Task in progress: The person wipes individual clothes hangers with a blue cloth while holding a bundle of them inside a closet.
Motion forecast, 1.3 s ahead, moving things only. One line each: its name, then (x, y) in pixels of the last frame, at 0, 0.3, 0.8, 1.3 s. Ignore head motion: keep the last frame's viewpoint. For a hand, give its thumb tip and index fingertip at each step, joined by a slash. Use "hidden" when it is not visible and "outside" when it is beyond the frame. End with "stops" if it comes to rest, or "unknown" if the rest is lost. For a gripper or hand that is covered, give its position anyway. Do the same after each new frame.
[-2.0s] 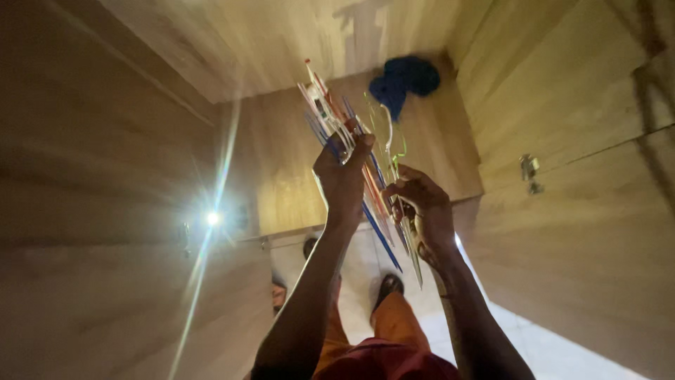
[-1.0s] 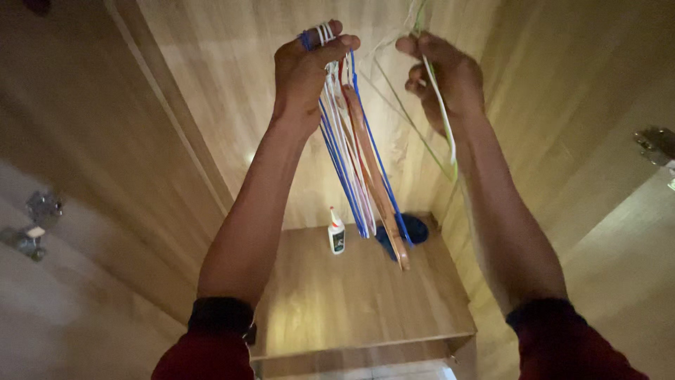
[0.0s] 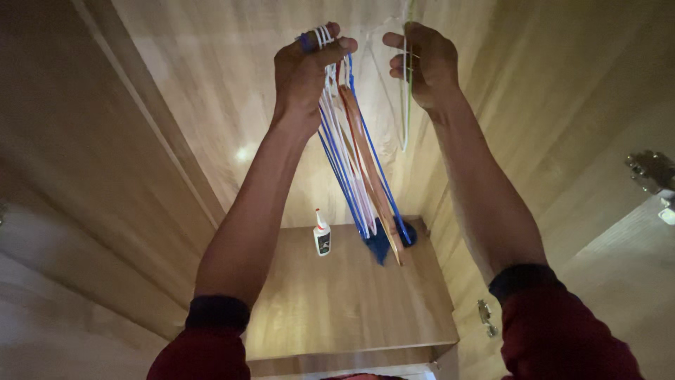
bundle of assorted hangers: (356, 153) (358, 153) (368, 146) (376, 134)
white wire hanger: (402, 74) (430, 69) (407, 79) hidden
green wire hanger: (408, 76) (444, 77) (504, 79) (629, 37)
left hand: (347, 48)/(340, 32) (345, 48)/(340, 30) (355, 37)/(353, 27) (359, 21)/(354, 24)
right hand: (413, 27)/(404, 25) (446, 21)/(435, 18) (507, 22)/(507, 24) (405, 41)/(419, 10)

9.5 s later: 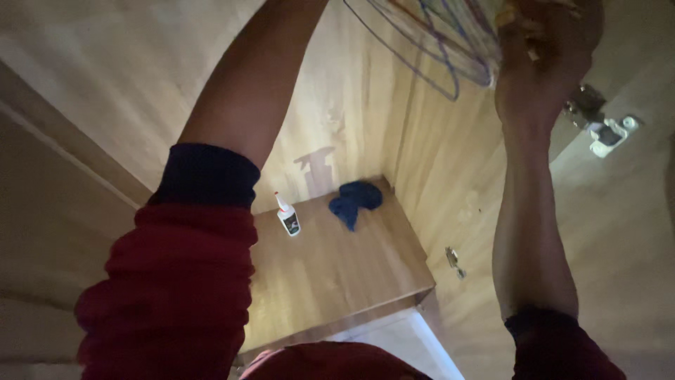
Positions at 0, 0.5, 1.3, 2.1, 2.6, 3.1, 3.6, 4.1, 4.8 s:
blue wire hanger: hidden hidden hidden (441, 103) (441, 103) (441, 103) (424, 84) (380, 113) (317, 154)
blue cloth: (354, 201) (354, 201) (354, 201) (428, 170) (386, 202) (424, 216) (431, 202) (411, 197) (365, 205)
right hand: (515, 24)/(513, 13) (494, 219)/(489, 214) (443, 300)/(443, 298) (413, 243)/(408, 243) (373, 205)/(383, 192) (427, 198)/(432, 185) (441, 195)/(451, 183) (435, 198)/(447, 189) (388, 204)/(400, 193)

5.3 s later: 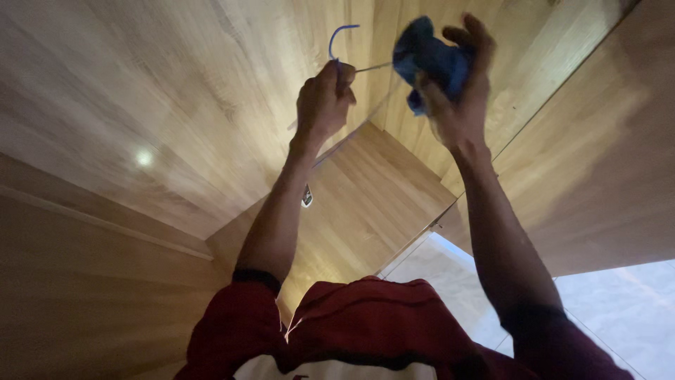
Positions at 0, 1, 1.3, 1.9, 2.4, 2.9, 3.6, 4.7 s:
blue wire hanger: (348, 100) (358, 115) (376, 118) (445, 154) (492, 179) (538, 183) (551, 189) outside
blue cloth: (427, 65) (432, 89) (448, 93) (533, 133) (582, 170) (655, 217) outside outside
left hand: (349, 77)/(352, 78) (354, 70)/(346, 86) (372, 77)/(368, 89) (434, 116)/(434, 129) (493, 137)/(490, 151) (551, 137)/(540, 155) (527, 129)/(524, 150) (636, 119)/(642, 143)
right hand: (419, 83)/(458, 27) (407, 94)/(405, 83) (422, 109)/(419, 92) (520, 138)/(524, 125) (570, 170)/(575, 161) (655, 205)/(668, 194) outside outside

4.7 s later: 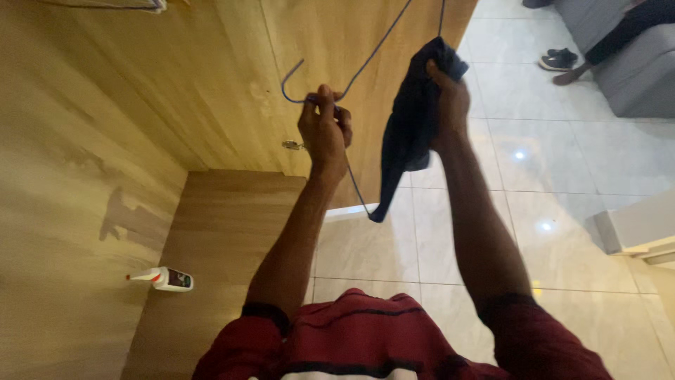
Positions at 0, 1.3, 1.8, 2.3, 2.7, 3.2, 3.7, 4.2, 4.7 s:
blue wire hanger: (378, 100) (399, 81) (372, 144) (375, 143) (367, 108) (386, 118) (382, 116) (388, 182) (406, 152)
blue cloth: (417, 114) (490, 122) (448, 106) (478, 97) (385, 153) (401, 144) (399, 139) (411, 125) (408, 146)
left hand: (316, 81)/(333, 94) (360, 151)/(388, 146) (406, 111)/(401, 108) (393, 116)/(391, 115) (360, 66)/(361, 68) (373, 85)/(371, 86) (364, 93)/(367, 91) (389, 114)/(390, 111) (384, 151)/(390, 145)
right hand: (427, 60)/(420, 58) (527, 96)/(516, 97) (457, 80)/(455, 68) (530, 66)/(502, 62) (406, 120)/(398, 112) (429, 118)/(416, 110) (421, 116)/(408, 114) (438, 89)/(414, 91) (441, 104)/(428, 105)

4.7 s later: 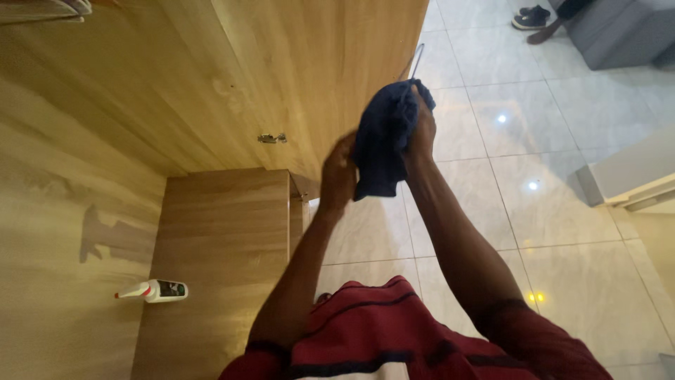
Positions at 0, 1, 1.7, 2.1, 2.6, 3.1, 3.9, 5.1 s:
blue wire hanger: (385, 142) (390, 155) (378, 186) (363, 158) (353, 125) (406, 102) (386, 98) (322, 131)
blue cloth: (388, 135) (383, 87) (400, 100) (374, 113) (359, 119) (384, 94) (379, 90) (410, 132)
left hand: (362, 144)/(369, 136) (366, 155)/(368, 161) (372, 148)/(371, 148) (362, 140)/(361, 138) (352, 131)/(357, 132) (356, 156)/(359, 151) (358, 141)/(360, 141) (342, 107)/(333, 108)
right hand: (418, 88)/(405, 91) (385, 74)/(383, 63) (416, 77)/(409, 74) (390, 98)/(389, 88) (377, 103)/(366, 97) (411, 70)/(401, 71) (395, 71)/(381, 69) (414, 115)/(404, 99)

